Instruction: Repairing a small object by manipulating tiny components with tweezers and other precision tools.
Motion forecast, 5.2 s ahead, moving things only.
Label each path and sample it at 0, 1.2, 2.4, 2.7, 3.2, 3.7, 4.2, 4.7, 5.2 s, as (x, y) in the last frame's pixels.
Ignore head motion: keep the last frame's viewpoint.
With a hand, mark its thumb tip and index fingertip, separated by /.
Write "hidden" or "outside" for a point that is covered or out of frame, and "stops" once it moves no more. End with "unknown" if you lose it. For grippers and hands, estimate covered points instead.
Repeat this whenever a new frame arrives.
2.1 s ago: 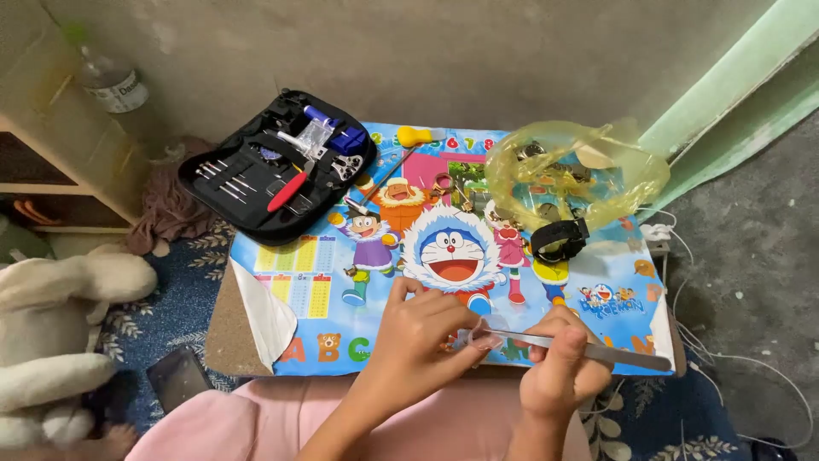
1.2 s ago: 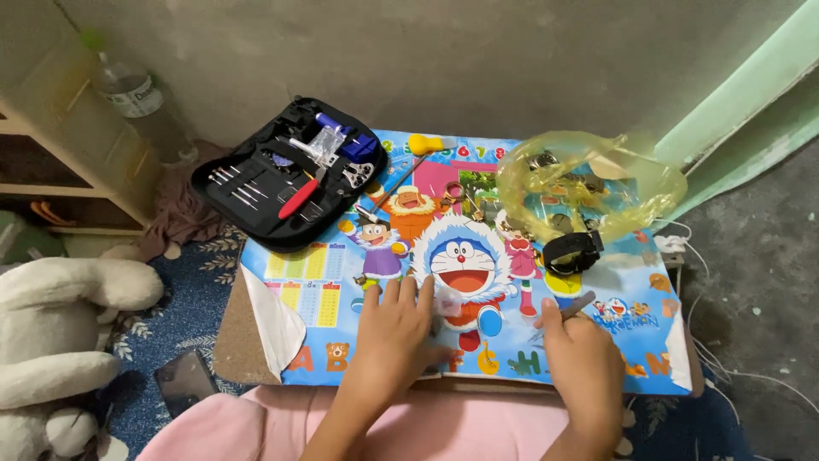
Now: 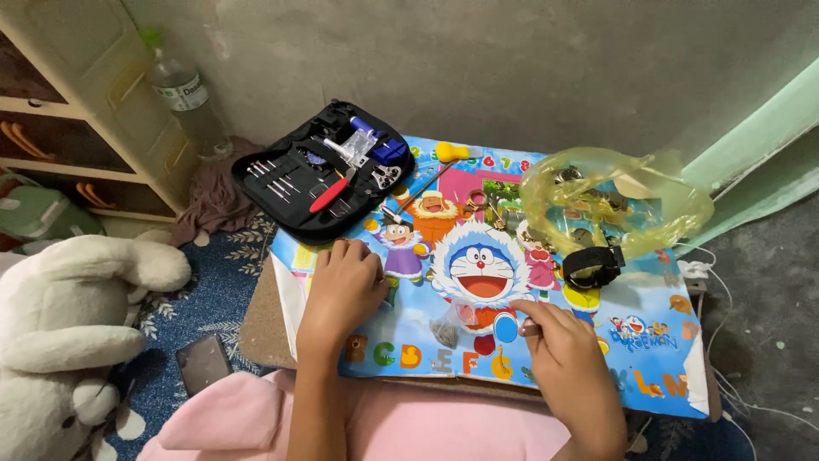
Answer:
metal tweezers: (530, 329) (532, 319) (599, 322) (583, 338) (552, 369) stops
small clear plastic bag: (453, 324) (453, 324) (453, 324) (453, 324) (459, 297) (452, 286) (465, 277) stops
bunch of thin metal pins: (445, 334) hidden hidden hidden hidden (454, 308) (464, 297) (466, 292) (462, 287)
left hand: (383, 280)/(373, 273) (499, 308)/(489, 304) (447, 346)/(423, 316) (452, 335)/(431, 312) (461, 323)/(440, 315) (456, 331)/(451, 289) (455, 315)/(447, 273) (451, 307)/(445, 294) (443, 298)/(449, 288)
right hand: (526, 332)/(510, 307) (504, 322)/(495, 306) (587, 328)/(602, 317) (511, 353)/(546, 320) (475, 330)/(476, 298) (469, 324)/(470, 303) (484, 310)/(484, 291) (488, 307)/(490, 292) (476, 307)/(477, 294)

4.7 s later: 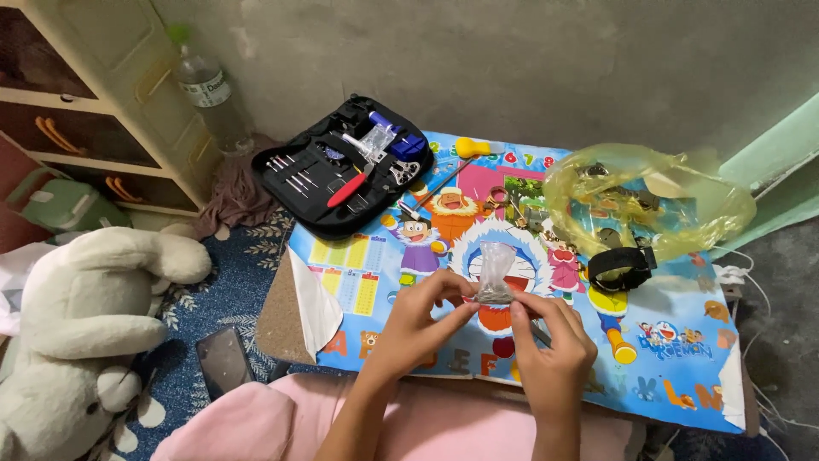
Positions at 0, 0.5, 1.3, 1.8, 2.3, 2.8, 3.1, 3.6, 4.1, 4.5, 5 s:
metal tweezers: (544, 339) (544, 339) (544, 339) (544, 339) (544, 339) (544, 339) (544, 339) (544, 339) (544, 339) (551, 345) (556, 299)
small clear plastic bag: (494, 274) (490, 276) (485, 291) (492, 292) (495, 287) (494, 309) (481, 322) (476, 337) (472, 318) (449, 291) (414, 266)
bunch of thin metal pins: (493, 295) (488, 289) (479, 290) (483, 272) (480, 284) stops
left hand: (474, 310)/(468, 297) (466, 300)/(472, 291) (468, 295)/(466, 291) (471, 294)/(468, 280) (466, 288)/(465, 277) (463, 311)/(495, 298) (465, 333)/(486, 290) (484, 375)/(490, 301) (479, 328)/(478, 286) (456, 305)/(451, 275) (421, 278)/(408, 255)
right hand: (514, 311)/(516, 295) (500, 311)/(501, 297) (503, 308)/(502, 297) (514, 303)/(517, 295) (524, 297)/(525, 293) (532, 333)/(532, 323) (517, 332)/(516, 318) (494, 328)/(492, 313) (503, 316)/(499, 295) (548, 356)/(555, 330) (539, 311)/(559, 282)

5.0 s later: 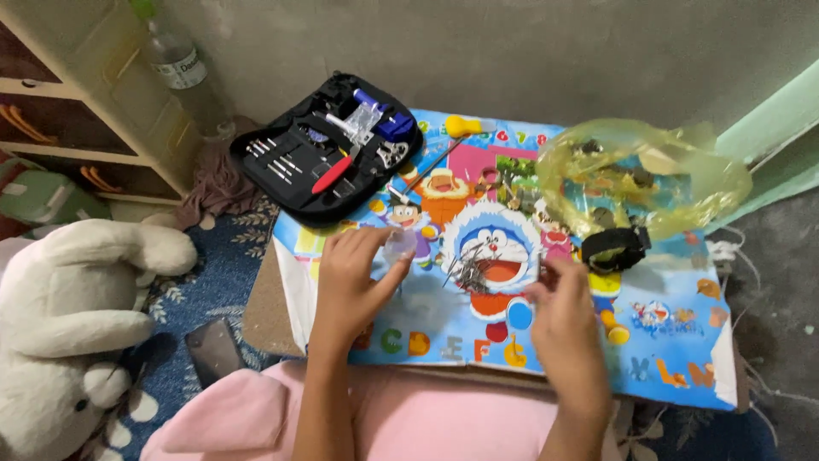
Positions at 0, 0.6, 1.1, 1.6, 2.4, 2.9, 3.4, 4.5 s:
metal tweezers: (548, 274) (548, 266) (539, 276) (527, 274) (533, 267) (544, 265) (566, 268) (537, 268)
small clear plastic bag: (399, 246) (412, 243) (416, 244) (417, 246) (419, 247) (420, 247) (451, 271) (473, 284)
left hand: (409, 258)/(395, 235) (414, 255)/(406, 228) (419, 256)/(411, 230) (418, 258)/(411, 230) (427, 254)/(417, 232) (426, 253)/(417, 231) (454, 278)/(451, 255) (477, 295)/(472, 268)
right hand: (531, 287)/(551, 256) (532, 276)/(534, 274) (521, 278)/(525, 274) (511, 280)/(514, 278) (519, 270)/(517, 274) (527, 267)/(520, 271) (553, 266)/(537, 268) (510, 273)/(498, 273)

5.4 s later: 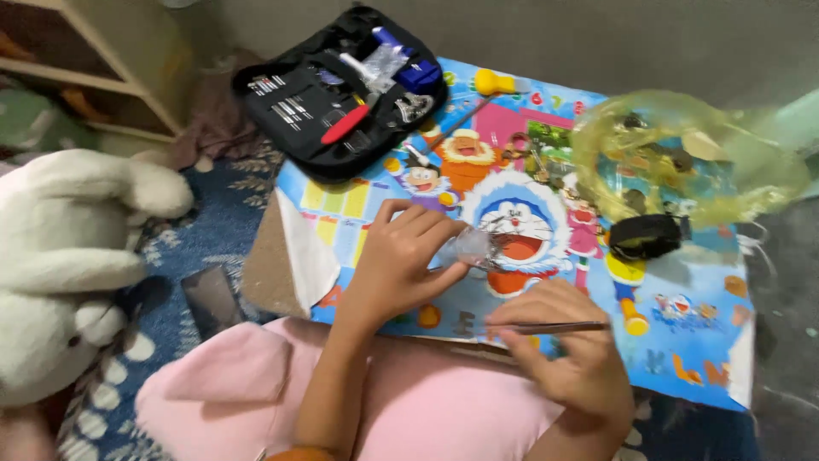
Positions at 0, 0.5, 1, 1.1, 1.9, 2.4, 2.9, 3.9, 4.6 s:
metal tweezers: (545, 328) (458, 315) (481, 322) (530, 331) (627, 318) (610, 262) (581, 247) (570, 241) (591, 234)
small clear plastic bag: (471, 247) (398, 214) (423, 225) (440, 226) (525, 294) (475, 247) (469, 237) (478, 232) (518, 254)
left hand: (471, 259)/(462, 230) (409, 226)/(392, 199) (432, 236)/(420, 210) (443, 243)/(437, 210) (520, 302)/(524, 273) (476, 255)/(473, 226) (473, 242)/(470, 215) (483, 241)/(478, 217) (517, 263)/(520, 236)
right hand: (497, 337)/(494, 324) (438, 324)/(436, 319) (459, 330)/(442, 317) (493, 341)/(475, 329) (601, 320)/(600, 302) (582, 257)/(586, 241) (568, 242)/(574, 239) (560, 238)/(559, 240) (573, 235)/(569, 240)

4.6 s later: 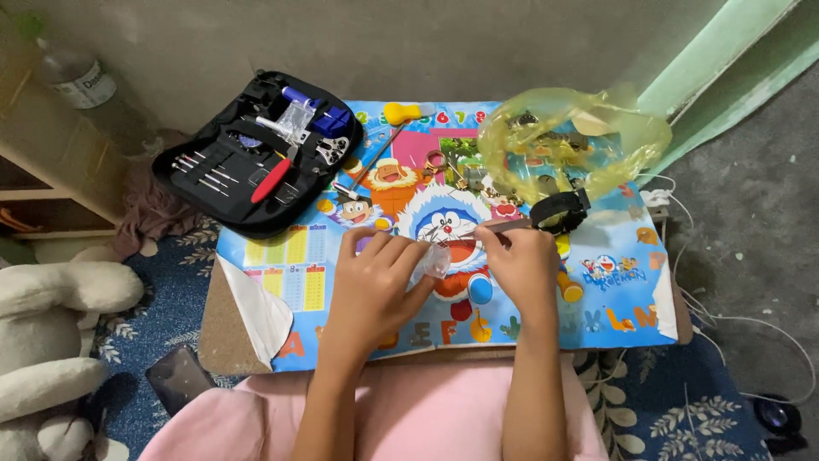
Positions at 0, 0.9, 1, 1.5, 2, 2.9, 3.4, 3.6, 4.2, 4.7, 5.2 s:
metal tweezers: (496, 228) (568, 340) (571, 352) (540, 355) (544, 287) (492, 246) (485, 247) (486, 244) (512, 255) (473, 281) (457, 277)
small clear plastic bag: (433, 261) (456, 327) (452, 338) (442, 340) (411, 286) (374, 248) (377, 247) (381, 247) (406, 271) (413, 279) (423, 293)
left hand: (435, 269)/(430, 245) (469, 342)/(457, 308) (471, 351)/(456, 314) (451, 331)/(450, 328) (403, 272)/(401, 286) (370, 241)/(369, 237) (381, 245)/(371, 231) (386, 249)/(376, 234) (410, 281)/(401, 262) (415, 284)/(414, 270) (418, 291)/(417, 290)
right hand: (482, 233)/(481, 237) (517, 320)/(510, 320) (525, 337)/(519, 335) (500, 342)/(493, 341) (510, 280)/(504, 283) (473, 241)/(473, 237) (469, 241)/(470, 238) (475, 241)/(469, 238) (490, 248)/(476, 245) (450, 279)/(440, 280) (439, 290)/(437, 296)

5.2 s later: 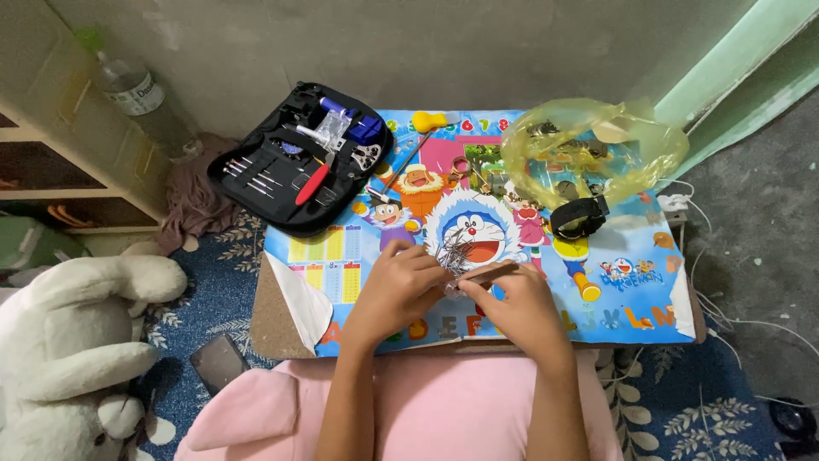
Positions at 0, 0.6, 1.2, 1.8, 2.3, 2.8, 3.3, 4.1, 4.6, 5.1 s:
metal tweezers: (484, 273) (556, 237) (476, 149) (475, 153) (477, 159) (476, 162) (493, 159) (556, 260) (584, 325) (556, 326)
small clear plastic bag: (453, 287) (417, 268) (381, 248) (383, 251) (389, 247) (387, 247) (393, 247) (457, 282) stops
left hand: (449, 285)/(448, 285) (424, 267)/(431, 265) (383, 247)/(375, 245) (392, 246)/(383, 242) (394, 248)/(385, 243) (394, 248)/(385, 245) (396, 250)/(386, 246) (466, 290)/(450, 281) stops
right hand: (467, 285)/(465, 291) (518, 238)/(521, 252) (460, 155)/(474, 176) (460, 153)/(473, 176) (463, 159)/(470, 175) (462, 162)/(468, 174) (474, 157)/(471, 186) (556, 254)/(543, 280) (573, 329)/(597, 369) (537, 337)/(565, 367)

